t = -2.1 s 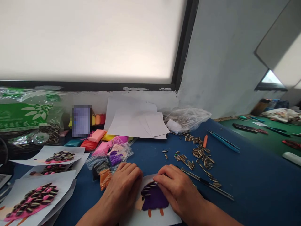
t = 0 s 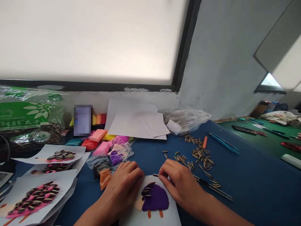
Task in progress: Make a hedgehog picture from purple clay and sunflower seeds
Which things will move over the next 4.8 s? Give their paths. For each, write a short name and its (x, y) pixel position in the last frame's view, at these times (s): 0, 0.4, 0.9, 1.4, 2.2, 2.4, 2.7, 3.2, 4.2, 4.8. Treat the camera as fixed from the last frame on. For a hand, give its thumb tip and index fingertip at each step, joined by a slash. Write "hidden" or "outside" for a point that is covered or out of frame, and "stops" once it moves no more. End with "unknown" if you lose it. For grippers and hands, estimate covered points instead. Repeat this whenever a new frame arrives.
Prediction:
striped sunflower seed: (151, 184) (152, 184) (155, 172) (159, 167) hidden hidden hidden hidden hidden hidden
striped sunflower seed: hidden hidden hidden hidden (153, 177) (151, 179) (149, 180) (148, 185) stops
right hand: (162, 174)/(161, 181) (157, 181)/(153, 184) (160, 170)/(159, 176) (161, 168)/(161, 173) (158, 177)/(151, 181) (154, 178)/(149, 183) (153, 178)/(149, 183) (153, 180)/(151, 189) stops

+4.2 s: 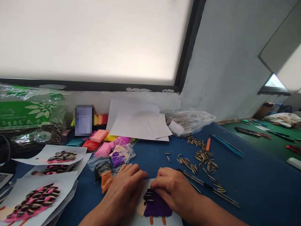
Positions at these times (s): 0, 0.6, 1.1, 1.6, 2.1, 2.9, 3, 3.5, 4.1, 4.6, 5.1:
right hand: (154, 187)/(150, 195) (154, 186)/(153, 195) (153, 186)/(153, 194) (173, 160)/(170, 163) (170, 160)/(168, 163) (171, 156)/(167, 157) (171, 157)/(167, 158) (165, 168)/(163, 172) (169, 161)/(162, 158) (170, 161)/(168, 166) (173, 169)/(171, 171)

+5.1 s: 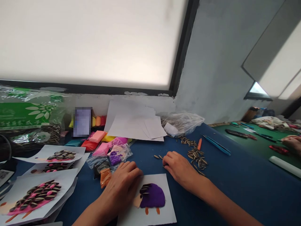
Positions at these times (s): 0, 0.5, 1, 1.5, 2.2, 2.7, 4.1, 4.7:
striped sunflower seed: hidden (163, 161) (155, 180) (150, 182) (148, 182) (148, 183) (150, 183) (150, 183)
left hand: (139, 174)/(142, 180) (138, 171)/(140, 179) (129, 181)/(141, 179) (130, 186)/(145, 183) (137, 182)/(141, 191) (141, 182)/(146, 187) (135, 175)/(145, 175) (140, 175)/(141, 185)
right hand: (167, 165)/(165, 167) (165, 162)/(163, 165) (158, 180)/(156, 185) (157, 181)/(152, 185) (156, 181)/(152, 187) (153, 181)/(153, 188) (166, 159)/(162, 160) (179, 154)/(173, 153)

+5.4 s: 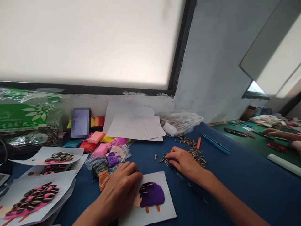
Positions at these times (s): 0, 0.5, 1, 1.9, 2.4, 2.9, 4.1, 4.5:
striped sunflower seed: (166, 157) (165, 153) (155, 178) (161, 161) hidden hidden hidden hidden
striped sunflower seed: hidden hidden hidden hidden (159, 164) (157, 170) (150, 177) (150, 178)
left hand: (139, 176)/(140, 185) (139, 175)/(141, 185) (136, 176)/(144, 180) (138, 175)/(140, 185) (138, 175)/(141, 184) (137, 176)/(146, 180) (137, 178)/(150, 181) (137, 179)/(151, 184)
right hand: (171, 160)/(165, 160) (168, 153)/(165, 159) (159, 178)/(153, 181) (163, 160)/(160, 163) (164, 162)/(159, 167) (159, 172)/(155, 176) (156, 179)/(152, 185) (155, 179)/(151, 184)

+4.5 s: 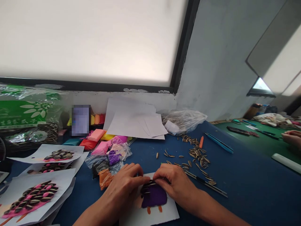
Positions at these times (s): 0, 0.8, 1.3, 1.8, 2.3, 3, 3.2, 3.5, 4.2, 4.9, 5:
paper with purple clay hedgehog: (149, 199) (149, 199) (149, 199) (149, 199) (149, 199) (147, 192) stops
left hand: (138, 179)/(153, 184) (138, 179)/(152, 184) (138, 179)/(150, 182) (137, 176)/(150, 176) (137, 175)/(142, 177) (135, 167)/(135, 175) (136, 167)/(137, 173) (139, 169)/(139, 177) (140, 170)/(142, 179) stops
right hand: (157, 179)/(153, 184) (155, 179)/(154, 188) (157, 176)/(154, 183) (171, 161)/(169, 164) (175, 156)/(172, 158) (178, 158)/(175, 160) (174, 157)/(171, 159) (171, 162)/(168, 165) (165, 166)/(162, 167) (153, 174)/(147, 178) (155, 172)/(149, 176)

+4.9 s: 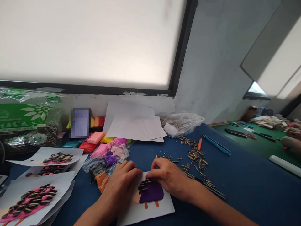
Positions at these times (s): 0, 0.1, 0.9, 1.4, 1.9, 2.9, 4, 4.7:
striped sunflower seed: (149, 180) (150, 179) (152, 179) (152, 179) (158, 179) (155, 173) (153, 174) (148, 175)
left hand: (140, 172)/(141, 182) (140, 172)/(141, 181) (139, 173)/(141, 181) (139, 173)/(140, 182) (139, 173)/(142, 181) (140, 173)/(143, 181) (139, 173)/(142, 180) (134, 176)/(147, 174)
right hand: (152, 176)/(146, 180) (154, 174)/(148, 178) (160, 174)/(149, 179) (155, 175)/(146, 181) (159, 176)/(155, 180) (159, 174)/(155, 178) (157, 175)/(153, 179) (154, 177)/(149, 181)

